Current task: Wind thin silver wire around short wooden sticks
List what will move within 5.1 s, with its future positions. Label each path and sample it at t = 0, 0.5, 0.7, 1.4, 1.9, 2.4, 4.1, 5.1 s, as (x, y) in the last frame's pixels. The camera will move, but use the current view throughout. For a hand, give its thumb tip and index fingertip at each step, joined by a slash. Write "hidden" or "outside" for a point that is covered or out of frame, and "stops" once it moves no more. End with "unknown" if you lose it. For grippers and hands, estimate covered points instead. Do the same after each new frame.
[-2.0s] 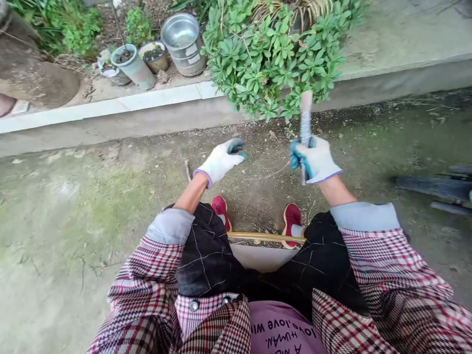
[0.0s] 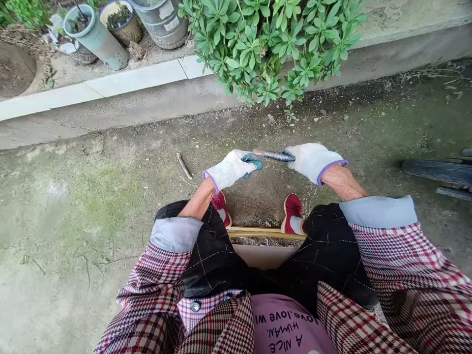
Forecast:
wooden stick with thick coil of silver wire: (279, 156) (278, 163) (281, 147) (273, 179) (275, 164) (272, 182) (274, 183) (275, 172)
left hand: (258, 166)/(258, 170) (260, 166)/(265, 169) (269, 173)/(271, 178) (258, 167)/(260, 170) (263, 172)/(264, 177) (258, 165)/(261, 169) (259, 169)/(260, 173) (263, 170)/(263, 171)
right hand: (289, 165)/(287, 162) (281, 176)/(284, 173) (284, 158)/(286, 158) (282, 193)/(286, 186) (287, 170)/(287, 168) (281, 193)/(285, 187) (283, 190)/(289, 186) (280, 187)/(284, 181)

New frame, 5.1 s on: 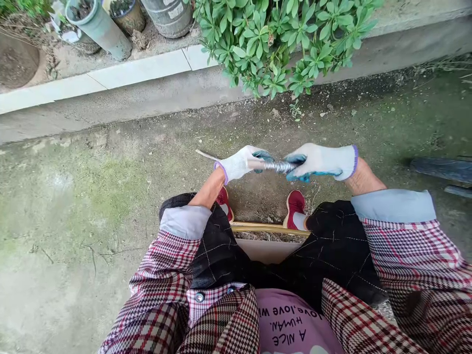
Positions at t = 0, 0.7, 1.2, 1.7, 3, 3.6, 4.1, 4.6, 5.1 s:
wooden stick with thick coil of silver wire: (280, 166) (280, 176) (281, 139) (284, 144) (303, 135) (471, 224) hidden hidden (418, 340)
left hand: (268, 164)/(268, 166) (260, 159)/(263, 163) (269, 162)/(272, 167) (266, 161)/(265, 165) (252, 158)/(258, 156) (287, 271)/(299, 260) (272, 285)/(289, 273) (256, 296)/(274, 292) (261, 309)/(267, 304)
right hand: (286, 181)/(290, 176) (290, 181)/(293, 179) (282, 153)/(284, 152) (290, 155)/(290, 153) (300, 154)/(312, 154) (334, 251)/(334, 231) (322, 272)/(327, 268) (315, 295)/(316, 286) (275, 312)/(288, 298)

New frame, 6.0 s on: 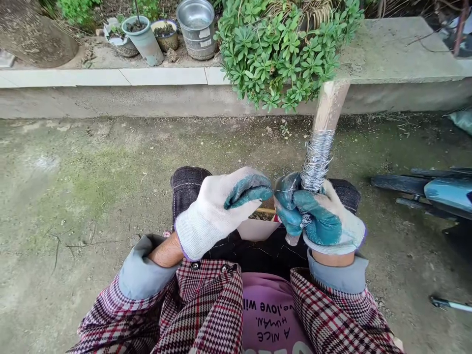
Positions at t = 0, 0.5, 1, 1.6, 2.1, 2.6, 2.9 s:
wooden stick with thick coil of silver wire: (317, 162) (330, 161) (316, 166) (319, 167) (321, 178) (310, 167) (321, 170)
left hand: (259, 196)/(266, 195) (259, 200)/(266, 199) (267, 208)/(273, 197) (266, 202)/(268, 192) (263, 195)/(268, 190) (265, 198)/(268, 194) (259, 194)/(261, 192)
right hand: (289, 195)/(289, 201) (293, 184)/(294, 181) (275, 189)/(281, 191) (274, 192)/(281, 192) (261, 204)/(274, 189) (280, 191)/(278, 186) (277, 192)/(278, 186)

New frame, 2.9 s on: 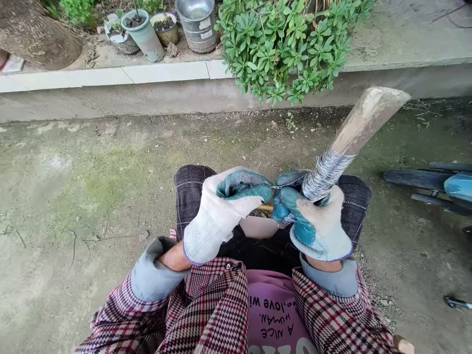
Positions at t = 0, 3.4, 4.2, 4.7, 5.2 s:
wooden stick with thick coil of silver wire: (329, 169) (317, 188) (301, 185) (279, 209) (277, 202)
left hand: (262, 194)/(264, 192) (258, 199)/(266, 199) (253, 203)/(257, 199) unknown
right hand: (281, 192)/(282, 185) (264, 206)/(273, 196) (270, 206)/(269, 197) (269, 210)/(260, 193) (259, 209)/(265, 201)

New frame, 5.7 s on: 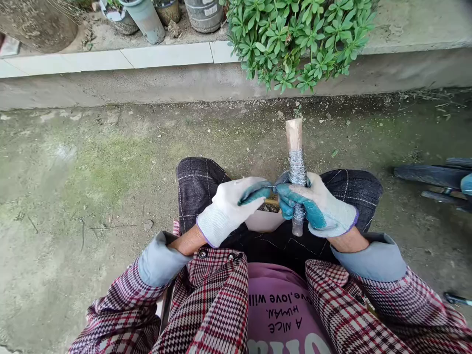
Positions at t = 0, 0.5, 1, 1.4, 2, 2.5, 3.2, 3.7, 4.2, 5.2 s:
wooden stick with thick coil of silver wire: (296, 175) (284, 157) (281, 207) (301, 182) (293, 180) (277, 195) (278, 173) (273, 193) (279, 183) (292, 154)
left hand: (262, 194)/(267, 187) (265, 193)/(265, 193) (264, 202)/(265, 201) (278, 213)/(280, 212) (274, 190)/(272, 194) (260, 185)/(257, 190) (261, 191)/(269, 190) (258, 189)/(258, 194) (265, 187)/(266, 191) (271, 188)/(275, 190)
right hand: (275, 189)/(281, 190) (281, 170)/(280, 155) (295, 213)/(284, 207) (302, 198)/(296, 180) (292, 197)/(290, 190) (287, 201)/(279, 198) (281, 183)/(278, 183) (283, 199)/(274, 189) (284, 194)/(275, 183) (286, 167)/(286, 159)

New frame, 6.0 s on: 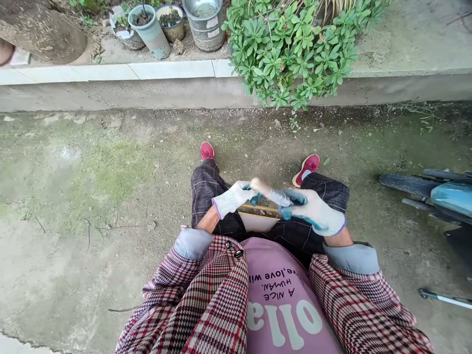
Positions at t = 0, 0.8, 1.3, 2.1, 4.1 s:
wooden stick with thick coil of silver wire: (277, 198) (274, 211) (291, 149) (341, 148) (287, 228)
right hand: (280, 211)/(274, 197) (284, 221)/(273, 211) (287, 168)/(291, 155) (326, 154)/(335, 150) (296, 233)/(284, 222)

